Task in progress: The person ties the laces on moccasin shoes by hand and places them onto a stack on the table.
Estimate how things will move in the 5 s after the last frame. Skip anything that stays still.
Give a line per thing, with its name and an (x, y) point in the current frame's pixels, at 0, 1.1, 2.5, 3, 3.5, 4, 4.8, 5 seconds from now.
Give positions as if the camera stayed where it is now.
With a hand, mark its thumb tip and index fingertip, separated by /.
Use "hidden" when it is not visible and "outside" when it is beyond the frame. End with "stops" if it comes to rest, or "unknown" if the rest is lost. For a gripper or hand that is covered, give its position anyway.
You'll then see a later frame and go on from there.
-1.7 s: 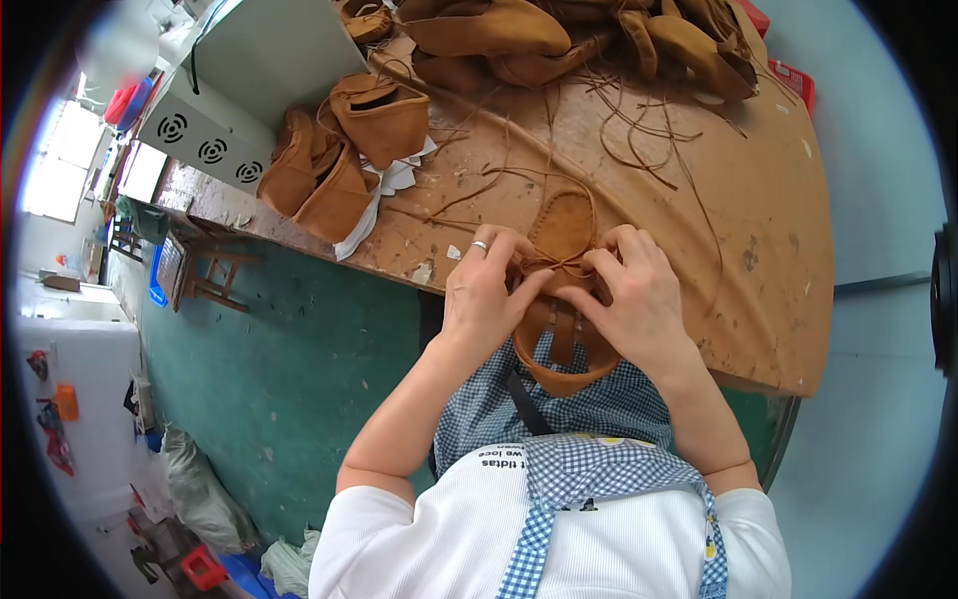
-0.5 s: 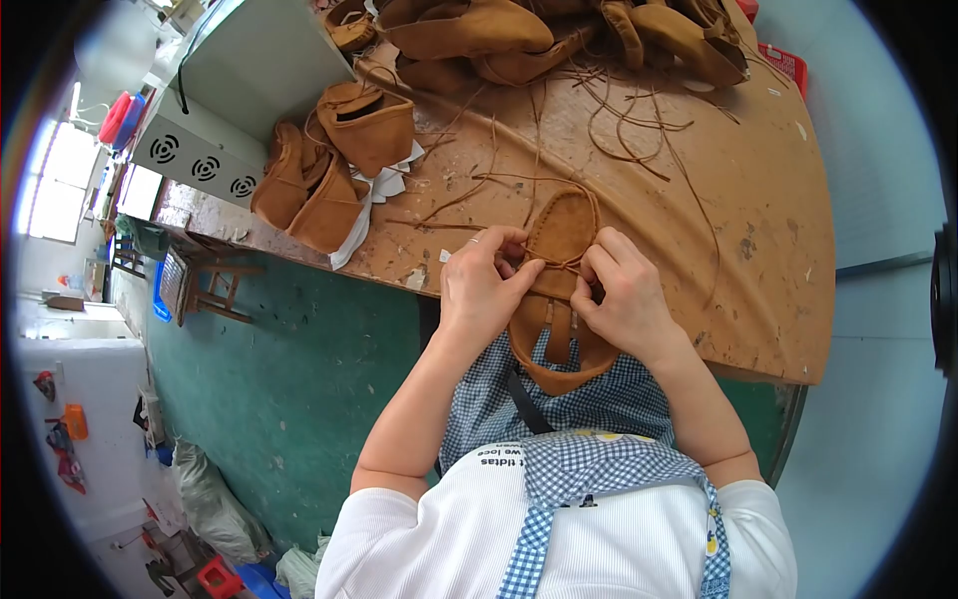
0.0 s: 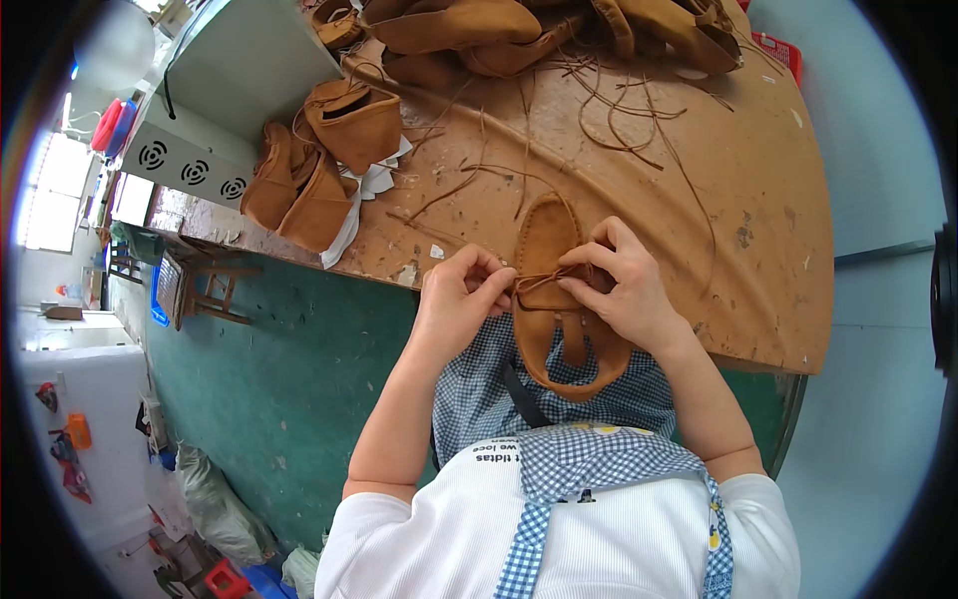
brown suede moccasin: (558, 297) (565, 295) (563, 295) (332, 152) (285, 146) stops
brown suede moccasin: (454, 22) (454, 22) (454, 22) (454, 22) (461, 15) (577, 76) (544, 284) (554, 284)
left hand: (507, 269)/(502, 276) (527, 284)/(521, 272) (528, 282)/(503, 256) (264, 164)/(264, 149) (447, 46)/outside (556, 54)/(545, 41) (542, 269)/(539, 239) (511, 270)/(496, 225)
right hand: (567, 284)/(571, 264) (578, 280)/(590, 271) (607, 260)/(608, 255) (608, 250)/(608, 247) (600, 250)/(600, 244) (613, 244)/(613, 242) (571, 230)/(569, 215) (559, 250)/(560, 233)

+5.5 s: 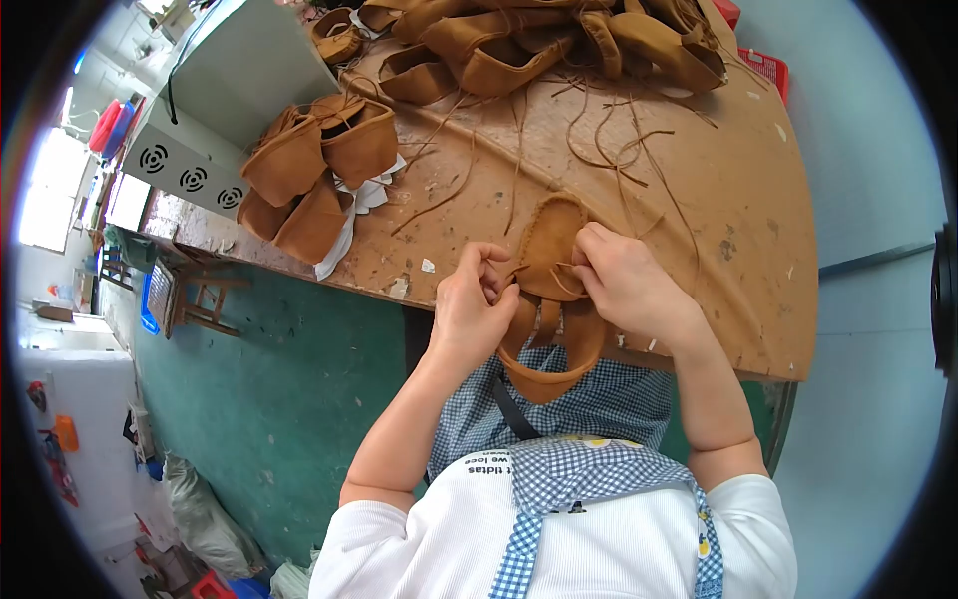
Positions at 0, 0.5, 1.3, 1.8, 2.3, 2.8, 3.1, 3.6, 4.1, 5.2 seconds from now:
left hand: (511, 290)/(500, 257) (546, 274)/(548, 263) (557, 265)/(546, 260) (560, 264)/(548, 256) (558, 265)/(544, 257) (543, 252)/(543, 243) (537, 259)/(544, 244) (545, 258)/(546, 244) (539, 257)/(540, 248) (531, 275)/(527, 266)
right hand: (578, 271)/(586, 261) (562, 248)/(570, 246) (670, 200)/(664, 190) (599, 238)/(598, 226) (589, 227)/(582, 214) (567, 264)/(563, 253) (560, 259)/(559, 251) (560, 255)/(565, 246) (568, 250)/(572, 246) (571, 221)/(584, 220)

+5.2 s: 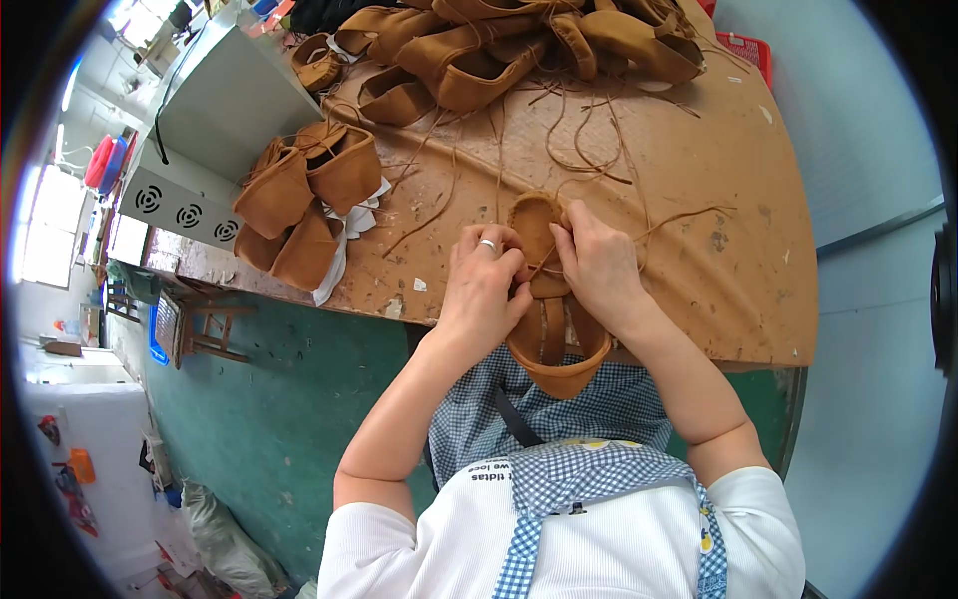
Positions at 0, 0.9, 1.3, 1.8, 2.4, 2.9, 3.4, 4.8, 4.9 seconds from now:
left hand: (520, 286)/(514, 277) (510, 269)/(506, 259) (510, 268)/(518, 258) (512, 273)/(523, 264) (513, 273)/(522, 266) (512, 275)/(518, 266) (515, 276)/(518, 266) (495, 259)/(486, 256) (514, 271)/(507, 265)
right hand: (554, 229)/(568, 226) (804, 215)/(799, 217) (649, 241)/(650, 223) (565, 273)/(563, 268) (566, 267)/(558, 257) (551, 277)/(549, 266) (550, 278)/(546, 267) (546, 262)/(551, 258) (550, 266)/(554, 263)

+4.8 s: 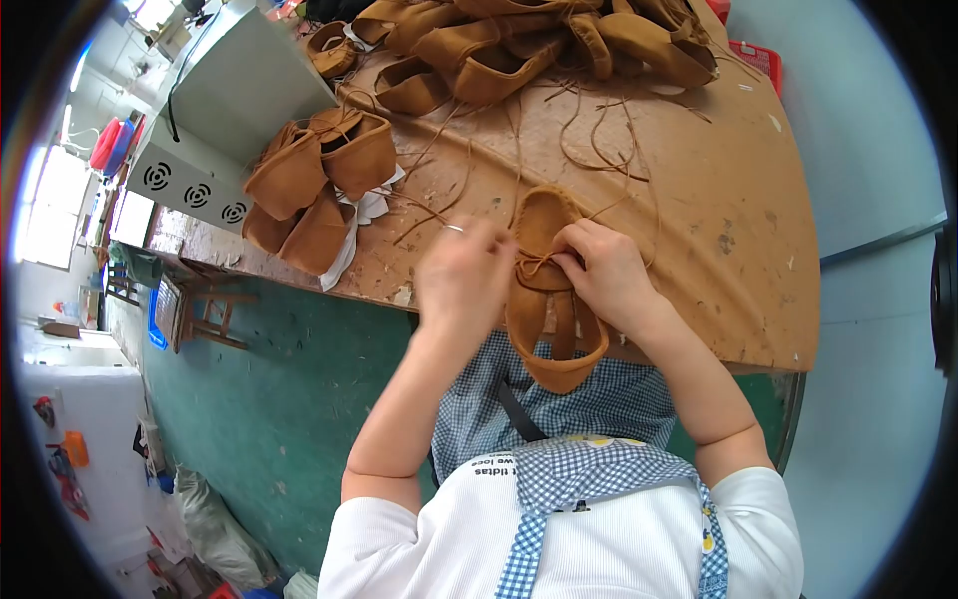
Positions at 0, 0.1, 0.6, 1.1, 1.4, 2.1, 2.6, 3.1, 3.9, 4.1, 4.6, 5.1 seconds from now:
left hand: (509, 249)/(500, 246) (527, 263)/(519, 256) (522, 261)/(510, 257) (533, 267)/(523, 262) (530, 271)/(519, 268) (529, 276)/(505, 242) (527, 264)/(496, 226) (527, 265)/(497, 227) (501, 252)/(497, 254) (497, 250)/(492, 253) (493, 250)/(490, 252) (498, 265)/(483, 249)
right hand: (559, 255)/(564, 251) (562, 259)/(567, 257) (567, 262)/(575, 248) (552, 249)/(571, 248) (557, 240)/(568, 238) (572, 228)/(588, 234) (559, 273)/(569, 264) (570, 272)/(578, 264) (561, 273)/(566, 259) stops

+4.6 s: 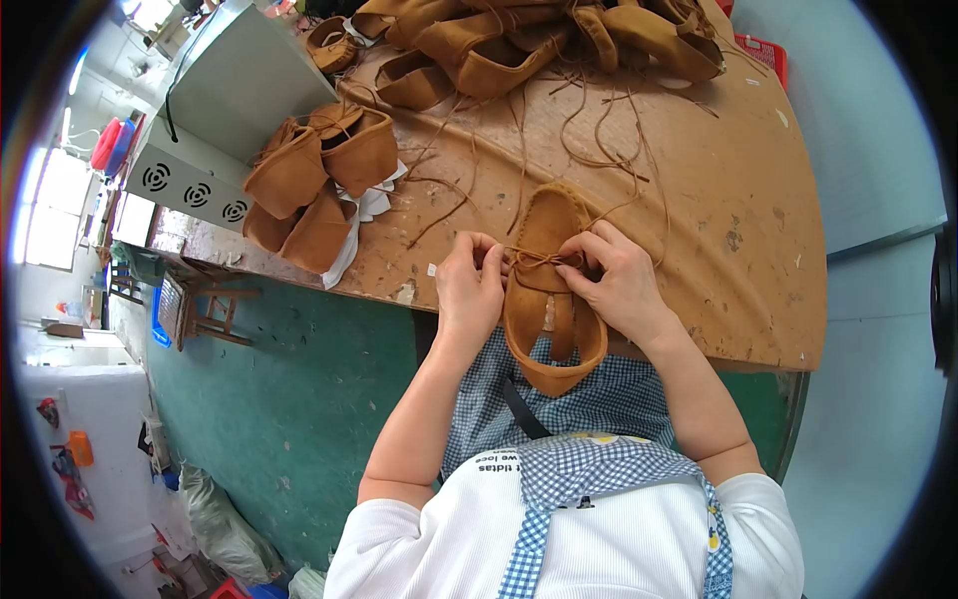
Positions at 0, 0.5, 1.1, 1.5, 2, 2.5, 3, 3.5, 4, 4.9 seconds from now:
brown suede moccasin: (554, 291) (554, 288) (345, 82) (341, 110) stops
brown suede moccasin: (331, 45) (331, 45) (332, 23) (332, 8) (336, 56) outside (746, 179) (770, 188) (570, 252) (553, 267)
brown suede moccasin: (377, 16) (377, 16) (377, 16) (377, 16) (372, 30) outside (623, 107) stops
small white paper slip: hidden hidden hidden (358, 13) (358, 52) (423, 55) (542, 77) (718, 159) (718, 159) (789, 144)
left hand: (497, 247)/(494, 249) (502, 263)/(487, 246) (353, 123)/(355, 106) (350, 23)/(328, 37) (350, 41)/(346, 46) outside (681, 145)/(705, 148) (633, 199)/(641, 162) (513, 228)/(493, 192) (508, 239)/(509, 230)
right hand: (565, 271)/(571, 257) (567, 268)/(571, 255) (602, 247)/(604, 227) (569, 269)/(569, 249) (584, 256)/(589, 243) (580, 250)/(579, 245) (673, 267)/(677, 250) (756, 209)/(767, 196) (600, 350)/(589, 328) (793, 165)/(790, 161)

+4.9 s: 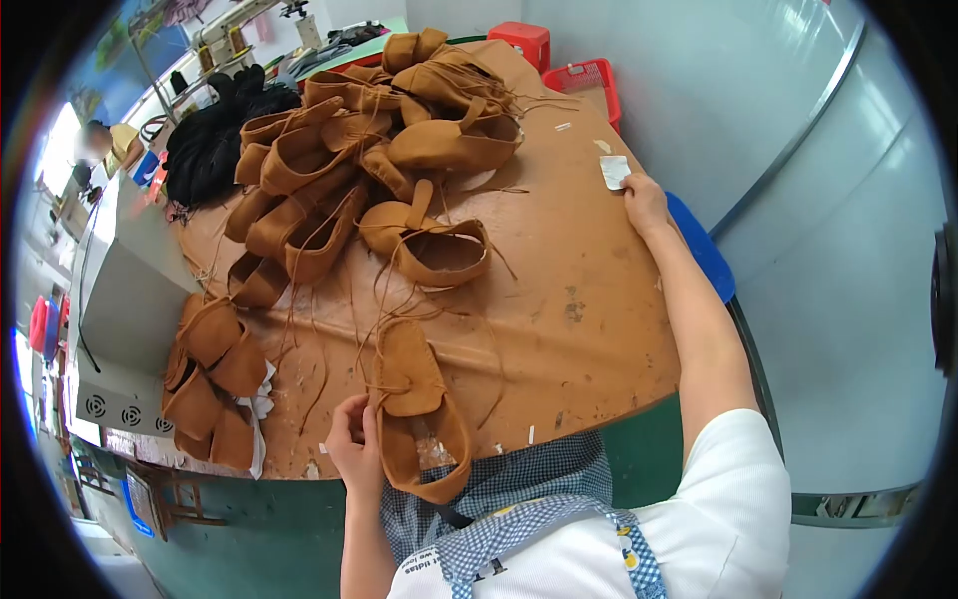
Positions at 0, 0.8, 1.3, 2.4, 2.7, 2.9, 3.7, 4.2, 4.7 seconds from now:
brown suede moccasin: (416, 410) (413, 413) (414, 411) (405, 414) (408, 414) (414, 412) (415, 410) (405, 394) (423, 411)
small white paper slip: (614, 171) (619, 181) (620, 186) (620, 187) (621, 188) (621, 188) hidden hidden hidden
left hand: (365, 407)/(364, 398) (365, 407)/(366, 401) (364, 407)/(366, 401) (360, 406)/(362, 403) (362, 405)/(364, 402) (366, 406)/(367, 403) (381, 370)/(375, 375) (437, 426)/(446, 403) (404, 396)/(405, 383)
right hand: (626, 187)/(621, 185) (622, 194)/(628, 181) (610, 203)/(626, 184) (620, 209)/(639, 180) (621, 209)/(639, 182) (622, 206)/(640, 178) (459, 319)/(460, 313) (433, 374)/(417, 361) (426, 370)/(422, 361)

